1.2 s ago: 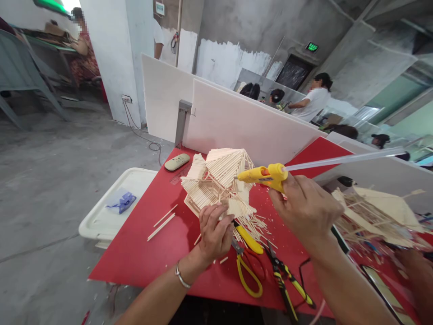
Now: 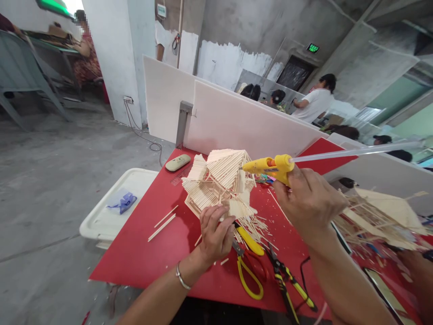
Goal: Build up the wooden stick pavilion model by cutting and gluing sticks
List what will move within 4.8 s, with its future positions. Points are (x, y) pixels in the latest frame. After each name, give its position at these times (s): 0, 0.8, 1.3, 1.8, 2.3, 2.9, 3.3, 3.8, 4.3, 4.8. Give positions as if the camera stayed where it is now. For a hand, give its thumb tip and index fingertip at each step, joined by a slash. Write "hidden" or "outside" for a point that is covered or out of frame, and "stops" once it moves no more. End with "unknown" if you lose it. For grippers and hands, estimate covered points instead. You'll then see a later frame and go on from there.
yellow hot glue gun: (275, 166) (272, 168) (275, 171) (277, 164) (278, 162) (274, 158) (275, 158) (279, 161) (282, 157) (281, 157)
right hand: (284, 180)/(286, 167) (283, 182)/(285, 168) (285, 184)/(288, 170) (283, 179)/(288, 165) (283, 179)/(287, 165) (273, 172)/(277, 166) (272, 173)/(276, 171) (269, 175)/(279, 174) (270, 171)/(286, 168) (278, 172)/(288, 161)

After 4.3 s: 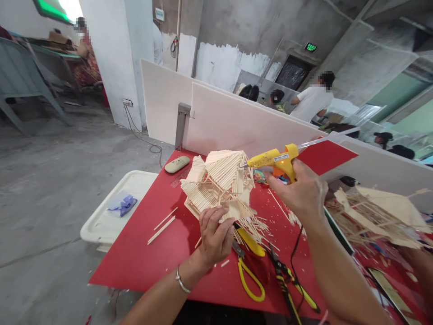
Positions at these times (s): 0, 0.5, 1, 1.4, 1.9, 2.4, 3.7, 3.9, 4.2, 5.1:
right hand: (268, 172)/(284, 169) (275, 173)/(285, 162) (276, 171)/(286, 161) (276, 171)/(284, 162) (279, 173)/(286, 163) (279, 170)/(287, 159) (283, 168)/(288, 155) (284, 169)/(287, 156) (286, 168)/(290, 155) (271, 169)/(292, 157)

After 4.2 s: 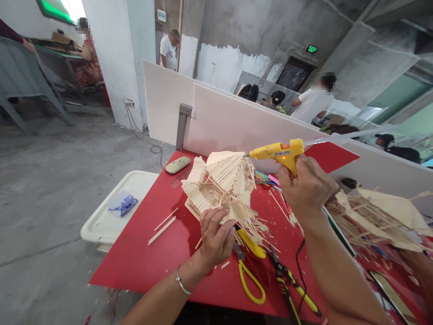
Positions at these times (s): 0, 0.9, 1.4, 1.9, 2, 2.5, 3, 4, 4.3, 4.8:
yellow hot glue gun: (284, 152) (287, 155) (283, 156) (284, 154) (286, 156) (284, 157) (284, 161) (286, 154) (284, 161) (280, 168)
right hand: (287, 169)/(291, 157) (272, 171)/(294, 159) (280, 170)/(290, 165) (282, 169)/(290, 166) (283, 171)/(291, 169) (279, 172)/(290, 167) (282, 177)/(289, 174) (282, 168)/(291, 164) (279, 176)/(287, 172) (273, 180)/(285, 174)

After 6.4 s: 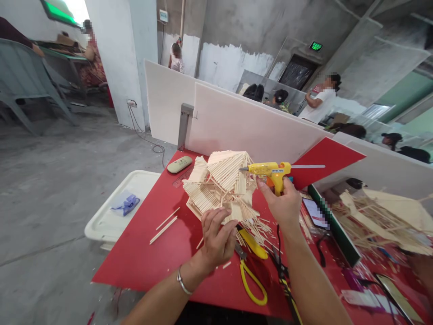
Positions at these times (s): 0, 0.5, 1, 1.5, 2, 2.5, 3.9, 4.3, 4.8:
yellow hot glue gun: (274, 171) (273, 161) (278, 170) (275, 170) (278, 159) (285, 167) (269, 194) stops
right hand: (260, 184)/(271, 186) (261, 172)/(268, 174) (261, 182)/(272, 182) (267, 181)/(271, 183) (272, 168)/(273, 170) (276, 178)/(279, 177) (263, 205)/(265, 207) stops

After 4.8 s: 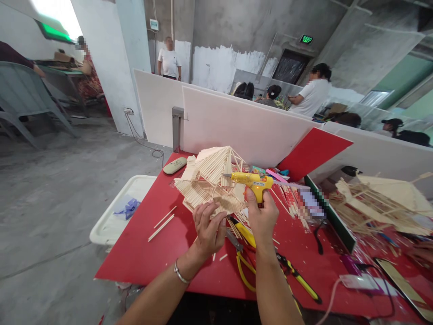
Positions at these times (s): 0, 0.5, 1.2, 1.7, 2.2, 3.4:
yellow hot glue gun: (256, 182) (253, 185) (272, 196) (328, 227) (325, 232) (306, 239)
left hand: (221, 220)/(226, 215) (221, 220)/(226, 215) (222, 220)/(227, 215) (223, 225)/(226, 219) (247, 237)/(247, 252) (266, 244)/(261, 248)
right hand: (249, 193)/(252, 194) (246, 197)/(251, 200) (260, 206)/(265, 207) (312, 234)/(309, 239) (315, 241)/(312, 252) (305, 245)/(300, 247)

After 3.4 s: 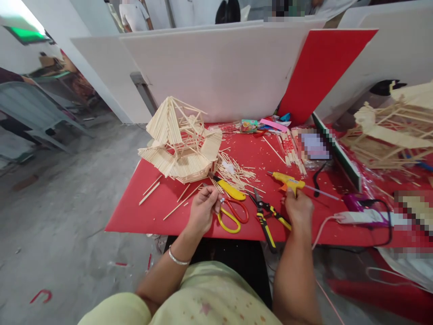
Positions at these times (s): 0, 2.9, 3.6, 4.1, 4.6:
thin wooden stick: hidden hidden hidden (172, 185) (164, 137)
left hand: (218, 191)/(218, 195) (166, 181)/(160, 171) (177, 194)/(179, 195) (171, 187)/(171, 183) (164, 145)/(168, 149)
right hand: (289, 189)/(287, 192) (194, 183)/(196, 175) (209, 209)/(207, 206) (178, 202)/(176, 195) (168, 153)/(170, 154)

